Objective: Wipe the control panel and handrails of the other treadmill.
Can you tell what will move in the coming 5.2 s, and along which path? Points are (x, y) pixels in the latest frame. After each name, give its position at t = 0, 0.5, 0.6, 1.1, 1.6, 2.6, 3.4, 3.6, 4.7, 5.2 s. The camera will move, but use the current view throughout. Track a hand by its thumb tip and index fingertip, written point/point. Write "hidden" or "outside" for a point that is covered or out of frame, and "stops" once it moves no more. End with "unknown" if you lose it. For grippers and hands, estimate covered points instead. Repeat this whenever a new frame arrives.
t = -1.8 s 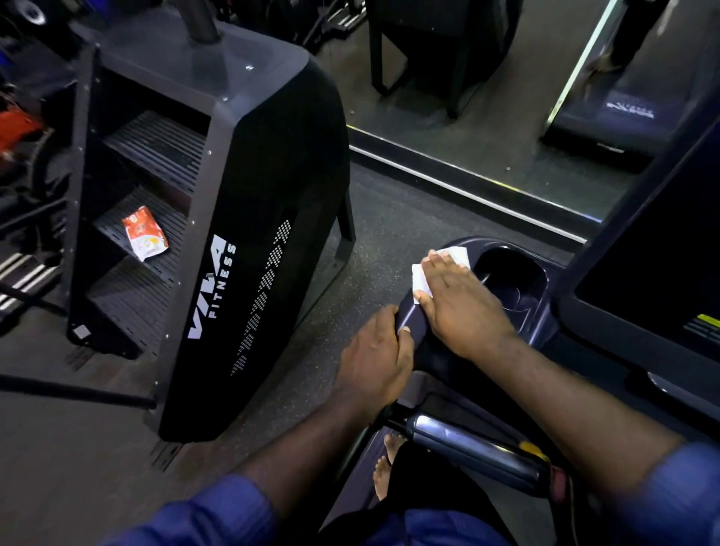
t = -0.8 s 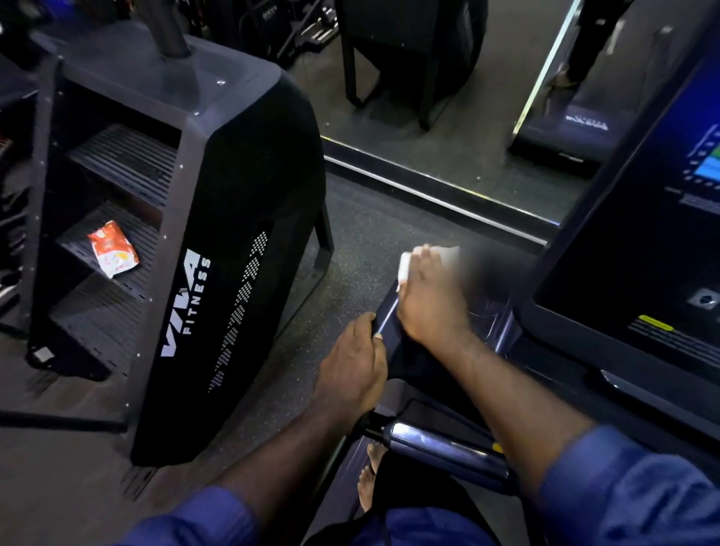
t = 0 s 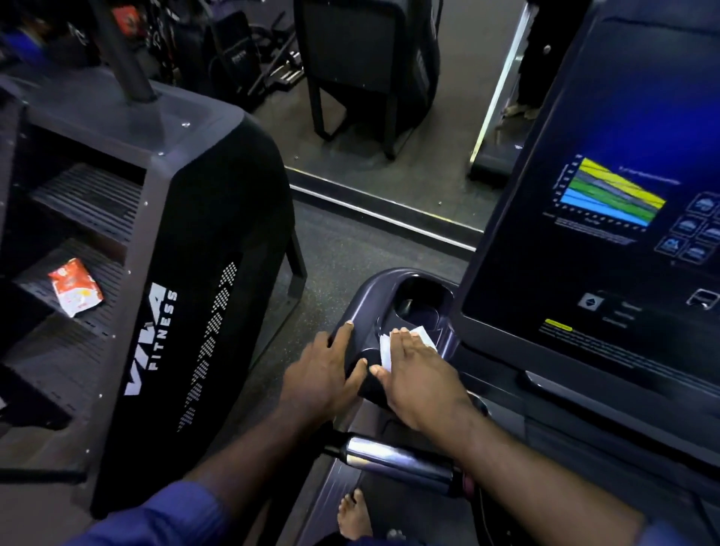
white cleaning wipe: (405, 347) (398, 320) (402, 321) (437, 321) (394, 311) hidden hidden (402, 301) hidden (392, 335)
left hand: (364, 360)/(347, 326) (378, 354)/(353, 324) (381, 360)/(353, 321) (381, 357)/(351, 319) (383, 363)/(352, 322) (386, 355)/(349, 316) (383, 353)/(343, 312) (383, 355)/(343, 313) (384, 354)/(342, 313) (366, 340)/(342, 315)
right hand: (376, 362)/(396, 326) (367, 334)/(392, 304) (370, 346)/(388, 313) (373, 380)/(428, 363) (352, 320)/(381, 326) (339, 287)/(401, 298) (358, 303)/(406, 297) (351, 318)/(406, 311) (402, 290)/(412, 296) (425, 357)/(399, 352)

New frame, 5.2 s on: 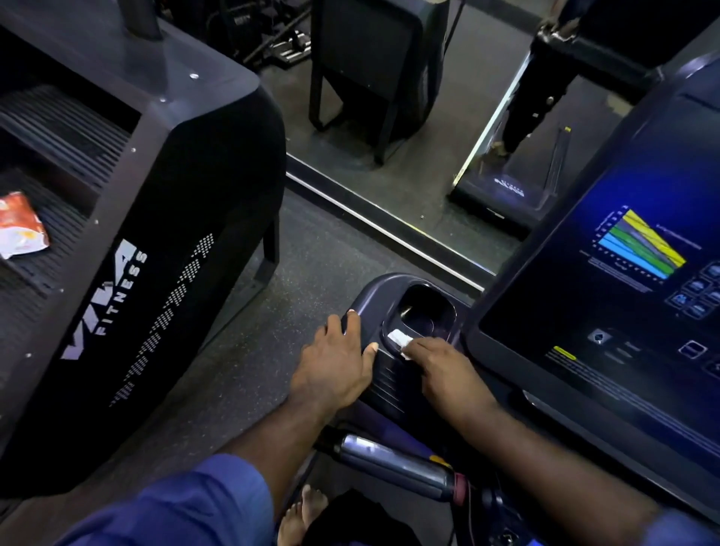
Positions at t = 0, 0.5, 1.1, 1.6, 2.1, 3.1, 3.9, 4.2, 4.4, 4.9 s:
white cleaning wipe: (401, 340) (390, 343) (406, 432) (426, 436) (444, 440) (385, 418) (485, 456) (490, 465) (497, 459) (498, 492)
left hand: (375, 342)/(351, 312) (361, 334)/(350, 318) (339, 337)/(349, 316) (337, 359)/(335, 339) (348, 370)/(335, 346) (355, 381)/(346, 359) (475, 492)/(440, 457) (476, 499)/(450, 462) (477, 528)/(452, 460) outside/(431, 462)
right hand: (431, 366)/(404, 357) (406, 366)/(395, 362) (424, 443)/(429, 438) (429, 441)/(431, 438) (453, 424)/(452, 421) (413, 437)/(402, 431) (485, 496)/(474, 473) (489, 488)/(474, 462) (497, 484)/(476, 449) (493, 519)/(498, 482)

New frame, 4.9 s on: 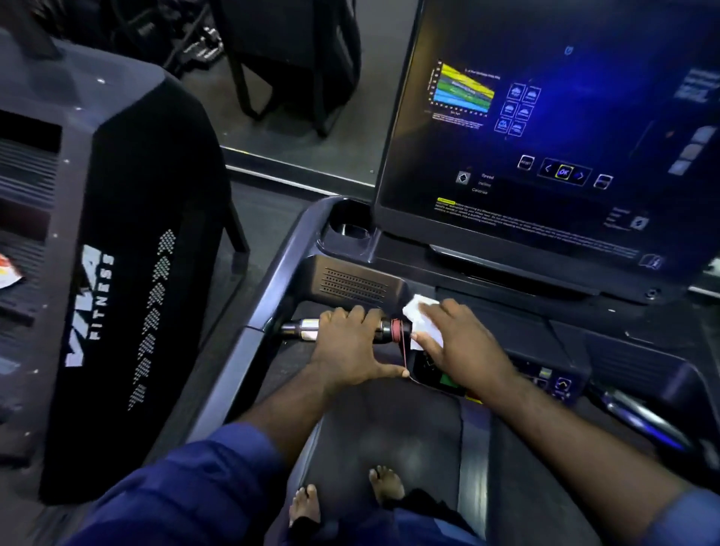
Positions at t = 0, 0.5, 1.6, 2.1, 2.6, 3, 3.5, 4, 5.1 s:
white cleaning wipe: (422, 319) (370, 328) (334, 332) (344, 332) (344, 334) (314, 334) (390, 326) (367, 359) (332, 345)
left hand: (406, 373)/(375, 321) (362, 355)/(346, 321) (281, 344)/(277, 279) (284, 345)/(276, 275) (280, 344)/(279, 276) (278, 343)/(280, 275) (280, 344)/(278, 279) (287, 343)/(280, 281) (278, 347)/(282, 281)
right hand: (420, 336)/(423, 314) (376, 342)/(376, 317) (343, 339)/(340, 316) (346, 342)/(349, 329) (351, 343)/(353, 326) (309, 336)/(312, 323) (413, 353)/(395, 321) (370, 353)/(371, 340) (329, 351)/(338, 330)

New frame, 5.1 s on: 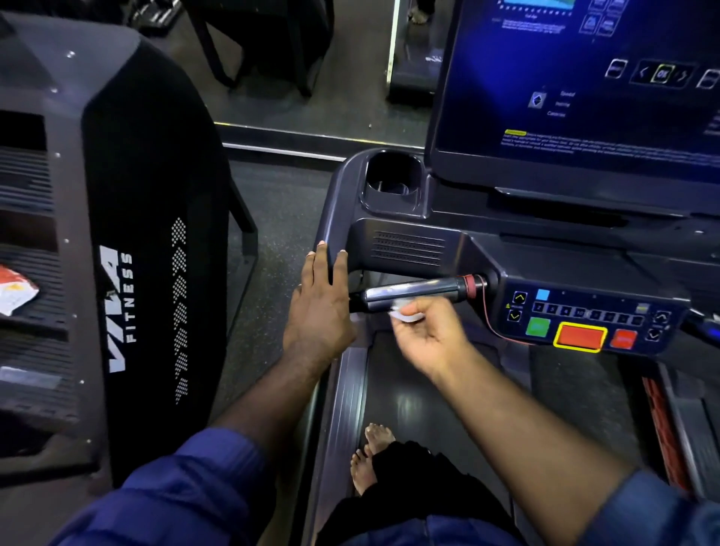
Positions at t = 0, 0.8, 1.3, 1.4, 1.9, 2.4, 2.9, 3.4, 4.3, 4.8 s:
white cleaning wipe: (405, 312) (394, 319) (312, 294) (306, 328) (308, 344) (302, 327) (274, 414) (262, 481) outside outside
left hand: (344, 322)/(338, 251) (341, 301)/(306, 265) (324, 384)/(296, 362) (321, 382)/(291, 367) (295, 410)/(285, 432) (302, 433)/(266, 433) outside outside outside outside
right hand: (403, 319)/(410, 295) (395, 321)/(387, 311) (326, 328)/(306, 302) (328, 367)/(301, 329) (342, 378)/(301, 333) (327, 403)/(294, 322) (295, 496)/(265, 413) outside/(257, 465) outside outside

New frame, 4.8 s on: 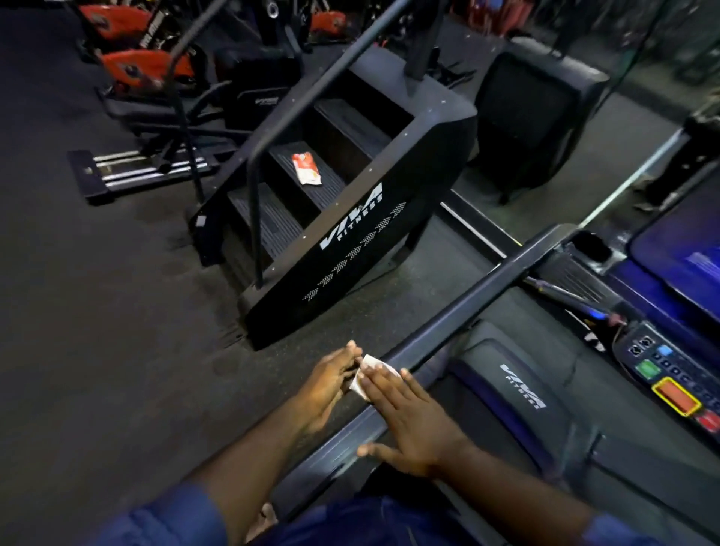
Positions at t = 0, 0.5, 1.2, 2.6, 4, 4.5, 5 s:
white cleaning wipe: (371, 376) (358, 371) (389, 344) (485, 276) (495, 308) (483, 317) (476, 322)
left hand: (356, 346)/(368, 355) (349, 329)/(362, 346) (367, 297)/(372, 337) (504, 299)/(477, 296) (507, 282)/(481, 287) stops
right hand: (361, 445)/(364, 373) (365, 401)/(369, 363) (401, 326)/(388, 347) (488, 257)/(482, 271) (508, 304)/(490, 302) (498, 320)/(485, 310) (496, 327)/(480, 318)

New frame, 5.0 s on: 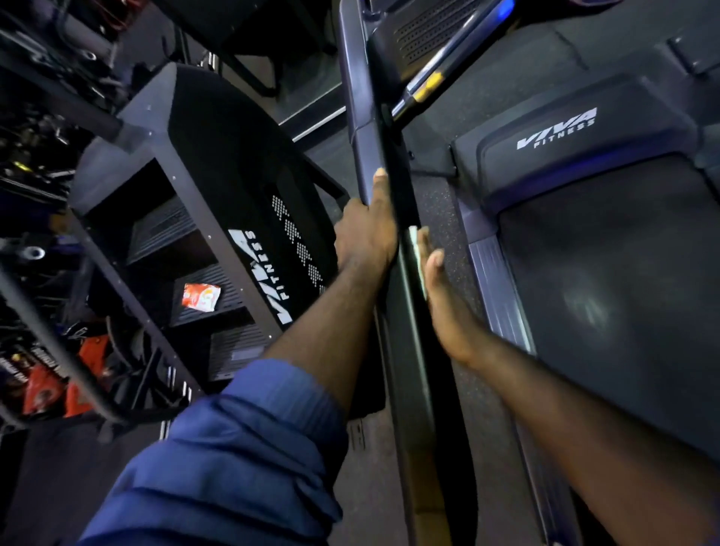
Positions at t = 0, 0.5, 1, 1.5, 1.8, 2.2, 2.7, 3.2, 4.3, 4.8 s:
white cleaning wipe: (417, 257) (444, 345) (464, 537) (449, 543) (476, 507) (449, 361) (417, 198) (429, 169) outside outside
left hand: (379, 166)/(371, 202) (411, 292)/(405, 319) (444, 406)/(408, 380) (450, 416)/(401, 378) (448, 402)/(396, 375) (434, 294)/(369, 280) (392, 165)/(368, 192) (419, 154)/(392, 140) outside outside
right hand: (433, 249)/(421, 229) (448, 372)/(439, 324) outside/(469, 463) (544, 508)/(421, 465) (562, 467)/(428, 456) (496, 267)/(417, 344) (422, 141)/(388, 191) (431, 171)/(415, 164) outside outside

